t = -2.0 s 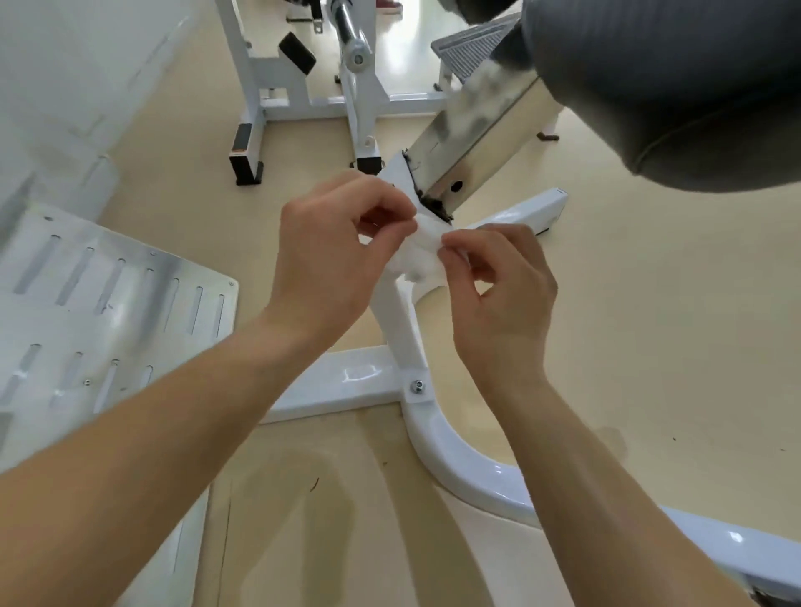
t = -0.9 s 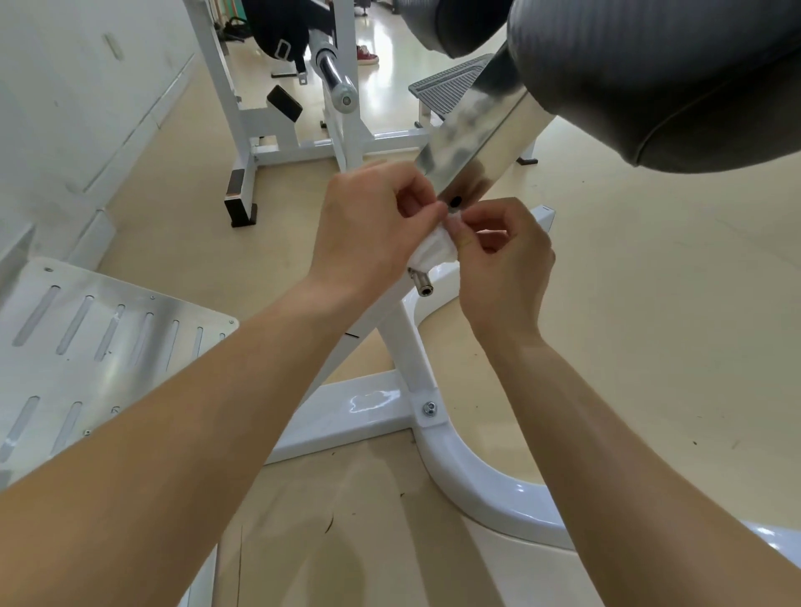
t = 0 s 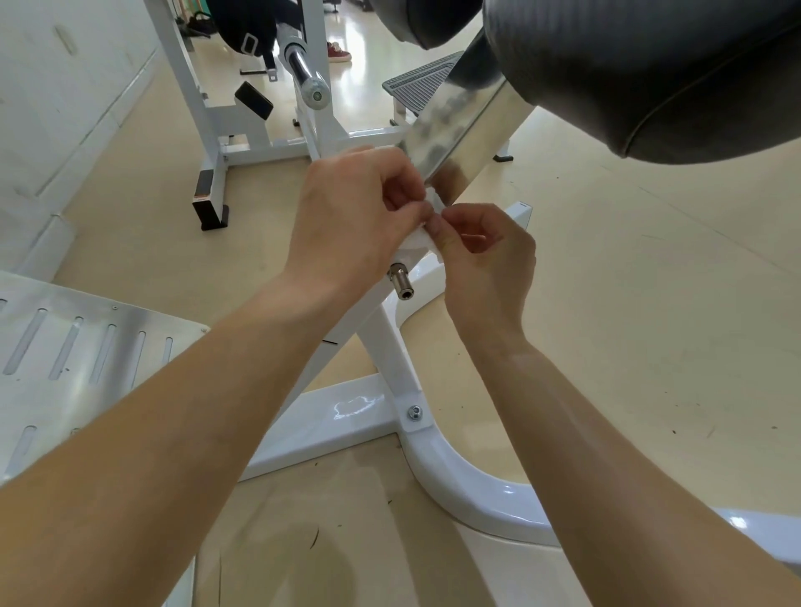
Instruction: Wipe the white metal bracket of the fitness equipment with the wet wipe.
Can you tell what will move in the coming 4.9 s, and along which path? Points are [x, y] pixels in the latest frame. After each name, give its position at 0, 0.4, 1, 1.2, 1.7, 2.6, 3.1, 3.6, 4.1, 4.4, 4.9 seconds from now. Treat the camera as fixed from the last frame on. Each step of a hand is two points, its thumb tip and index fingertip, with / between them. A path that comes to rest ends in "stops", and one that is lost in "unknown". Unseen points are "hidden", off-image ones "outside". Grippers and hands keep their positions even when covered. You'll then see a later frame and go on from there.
white wet wipe: [423, 233] [459, 176] [494, 135] [455, 178] [403, 250] [362, 308] [376, 303] [343, 329] [328, 343] [307, 367] [263, 420]
left hand: [428, 205]/[422, 198] [478, 144]/[448, 144] [510, 81]/[483, 84] [451, 154]/[438, 153] [410, 229]/[390, 231] [354, 285]/[340, 289] [377, 280]/[358, 280] [348, 312]/[323, 302] [324, 332]/[300, 332] [300, 358]/[278, 360] [261, 408]/[240, 404]
right hand: [430, 215]/[439, 217] [458, 181]/[466, 190] [498, 107]/[509, 130] [459, 173]/[472, 180] [420, 240]/[428, 252] [392, 310]/[397, 314] [387, 286]/[384, 290] [354, 316]/[362, 324] [346, 327]/[354, 335] [327, 354]/[335, 359] [281, 406]/[287, 410]

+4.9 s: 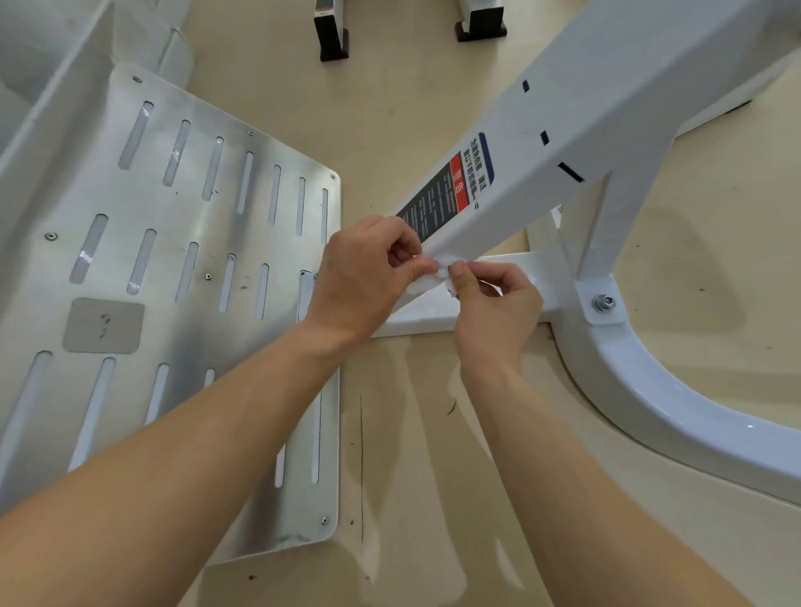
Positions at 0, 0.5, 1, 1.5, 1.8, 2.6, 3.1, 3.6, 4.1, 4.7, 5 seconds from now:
white wet wipe: [434, 277] [379, 316] [352, 334] [318, 341] [328, 341] [370, 334] [379, 332] [432, 331] [400, 333] [446, 327] [529, 318]
left hand: [437, 262]/[412, 253] [380, 304]/[363, 294] [352, 319]/[345, 314] [313, 339]/[306, 331] [318, 325]/[309, 332] [362, 335]/[358, 331] [373, 330]/[366, 330] [428, 326]/[420, 329] [380, 362]/[389, 341] [388, 350]/[403, 338] [397, 351]/[412, 340]
right hand: [454, 265]/[463, 270] [390, 310]/[396, 315] [364, 321]/[374, 323] [368, 362]/[348, 347] [398, 376]/[377, 366] [444, 377]/[424, 367] [460, 373]/[441, 364] [485, 365]/[465, 351] [396, 334]/[403, 337] [446, 327]/[450, 326] [530, 317]/[526, 318]

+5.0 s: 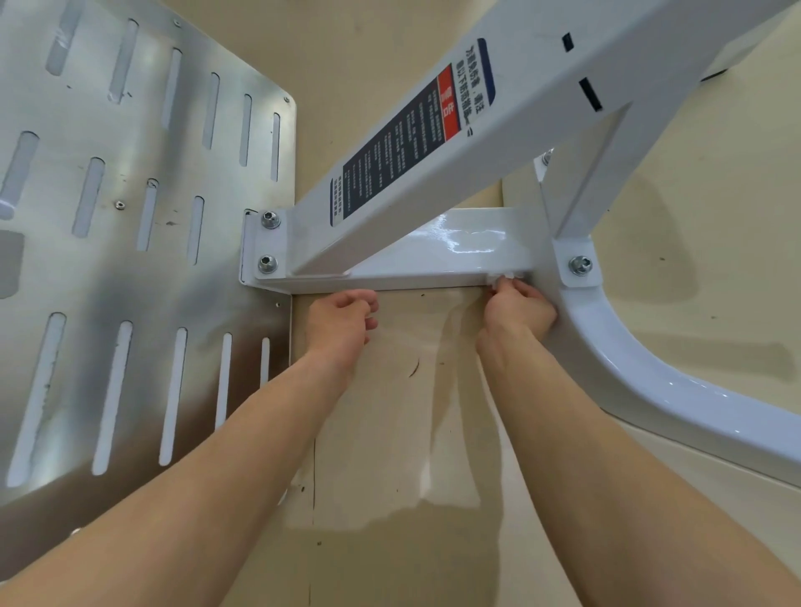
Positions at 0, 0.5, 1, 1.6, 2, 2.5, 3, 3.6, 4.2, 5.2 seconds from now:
white wet wipe: [501, 278] [446, 262] [389, 264] [408, 255] [495, 211] [453, 238] [498, 201] [529, 313] [592, 300] [606, 344]
left hand: [358, 308]/[376, 297] [354, 311]/[371, 302] [325, 307]/[343, 296] [342, 308]/[359, 298] [321, 312]/[340, 300] [330, 312]/[347, 302] [339, 319]/[356, 309] [473, 336]/[482, 328] [571, 355]/[573, 325] [531, 372]/[565, 322]
right hand: [501, 277]/[498, 278] [449, 280]/[441, 266] [391, 330]/[379, 264] [405, 311]/[395, 247] [471, 280]/[495, 217] [459, 306]/[446, 239] [471, 269]/[498, 204] [572, 345]/[541, 325] [595, 390]/[604, 304] [648, 454]/[624, 364]

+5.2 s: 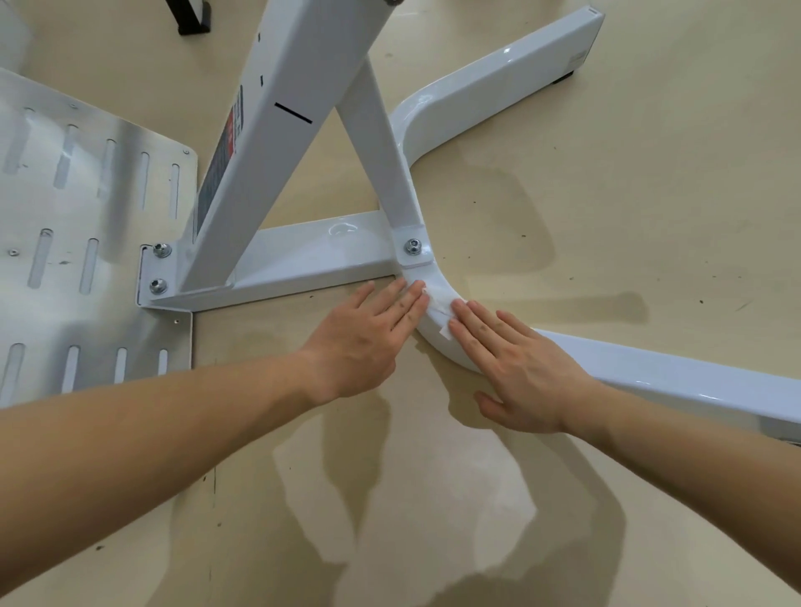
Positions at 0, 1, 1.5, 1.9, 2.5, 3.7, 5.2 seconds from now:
white wet wipe: [439, 308] [428, 293] [427, 302] [408, 247] [362, 176] [372, 108] [351, 105]
left hand: [380, 342]/[408, 296] [411, 303]/[413, 297] [383, 289]/[396, 285] [387, 255]/[411, 236] [287, 223]/[308, 200] [371, 133]/[362, 135] [353, 125]/[351, 125]
right hand: [480, 395]/[461, 323] [448, 337]/[431, 280] [462, 305]/[455, 299] [418, 239]/[404, 234] [380, 145]/[379, 143] [396, 105]/[404, 84] [371, 85]/[371, 87]

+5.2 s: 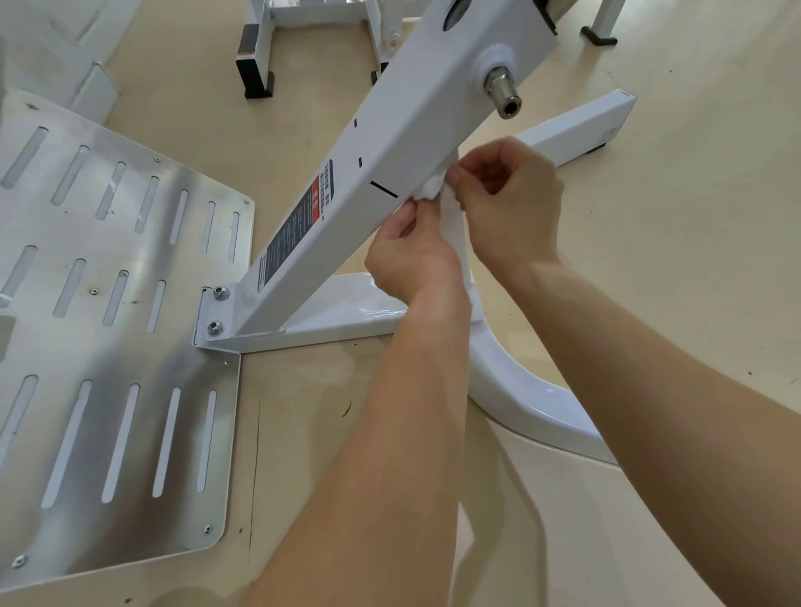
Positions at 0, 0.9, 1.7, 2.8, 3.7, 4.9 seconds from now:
white wet wipe: [433, 183] [459, 284] [463, 293] [466, 306] [508, 374] [486, 348]
left hand: [430, 198]/[428, 198] [445, 281]/[441, 284] [454, 289]/[458, 290] [454, 304]/[455, 305] [461, 356]/[473, 345] [471, 362]/[484, 381]
right hand: [456, 169]/[459, 172] [482, 279]/[479, 275] [478, 294]/[466, 289] [483, 303]/[475, 300] [561, 399]/[529, 376] [510, 360]/[531, 315]

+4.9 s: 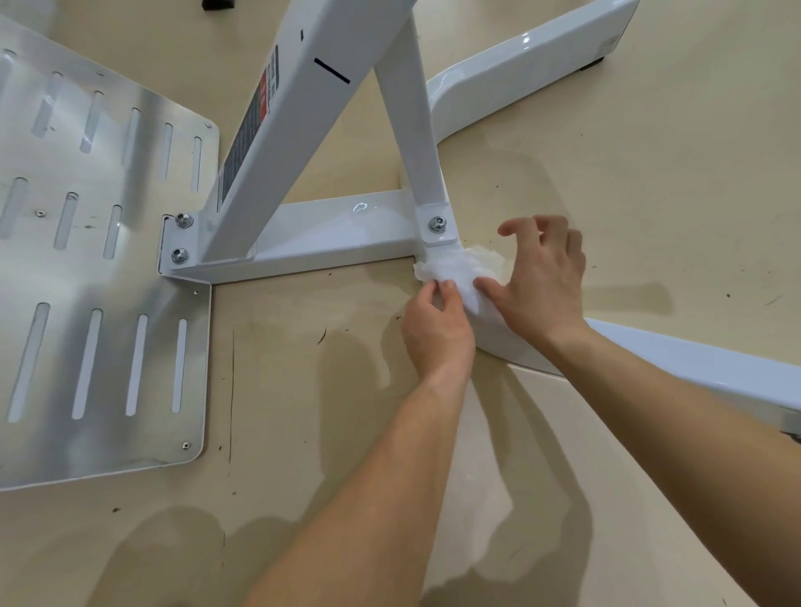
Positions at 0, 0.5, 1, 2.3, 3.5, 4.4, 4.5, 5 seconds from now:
white wet wipe: [458, 267] [443, 262] [442, 263] [439, 265] [528, 334] [635, 361] [668, 366] [710, 379]
left hand: [442, 282]/[456, 301] [435, 278]/[435, 269] [441, 276]/[438, 276] [433, 268]/[439, 282] [540, 342]/[518, 341] [636, 368]/[589, 368] [666, 377]/[614, 375] [709, 383]/[651, 383]
right hand: [483, 279]/[505, 231] [477, 272]/[482, 293] [465, 263]/[478, 294] [454, 256]/[469, 283] [563, 313]/[569, 331] [665, 339]/[704, 358] [698, 348]/[743, 364] [752, 356]/[794, 382]

